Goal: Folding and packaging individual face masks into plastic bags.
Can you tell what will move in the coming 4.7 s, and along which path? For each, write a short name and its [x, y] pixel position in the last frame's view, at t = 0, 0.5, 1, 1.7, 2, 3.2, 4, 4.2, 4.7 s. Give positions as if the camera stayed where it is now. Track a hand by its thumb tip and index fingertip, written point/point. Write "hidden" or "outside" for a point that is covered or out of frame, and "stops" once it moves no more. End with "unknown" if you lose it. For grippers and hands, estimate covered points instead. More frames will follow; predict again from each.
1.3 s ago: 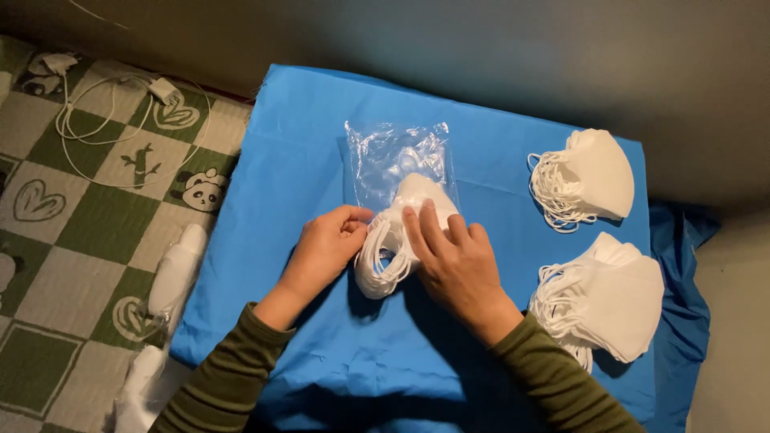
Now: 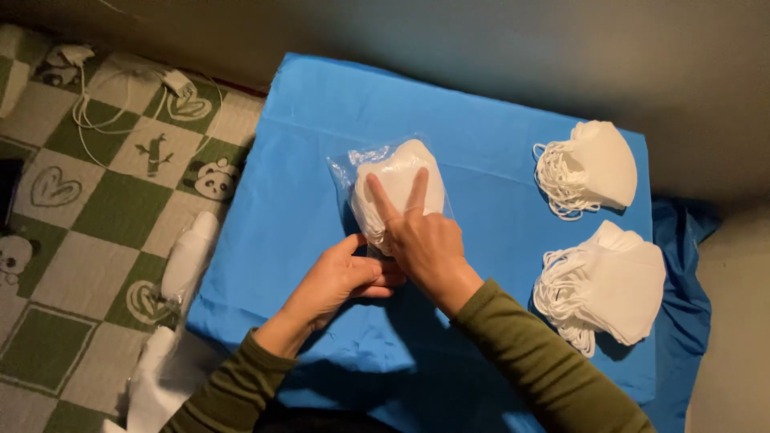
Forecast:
stack of white face masks: [399, 192] [396, 195] [397, 186] [399, 197] [401, 198] [403, 198] [406, 206] [402, 222] [411, 284]
clear plastic bag: [395, 195] [393, 208] [392, 197] [392, 210] [393, 210] [399, 200] [400, 205] [398, 223] [408, 284]
left hand: [381, 271]/[383, 234] [353, 261]/[328, 207] [371, 196]/[387, 171] [400, 243]/[410, 192] [380, 226]/[407, 190] [372, 238]/[362, 242] [378, 241]/[375, 214] [374, 258]/[374, 223] [369, 332]/[386, 280]
right hand: [401, 220]/[372, 172] [423, 256]/[408, 232] [412, 206]/[405, 180] [378, 323]/[397, 267] [385, 330]/[397, 276] [439, 237]/[441, 236] [436, 233]/[452, 215] [470, 233]/[478, 212] [457, 305]/[459, 317]

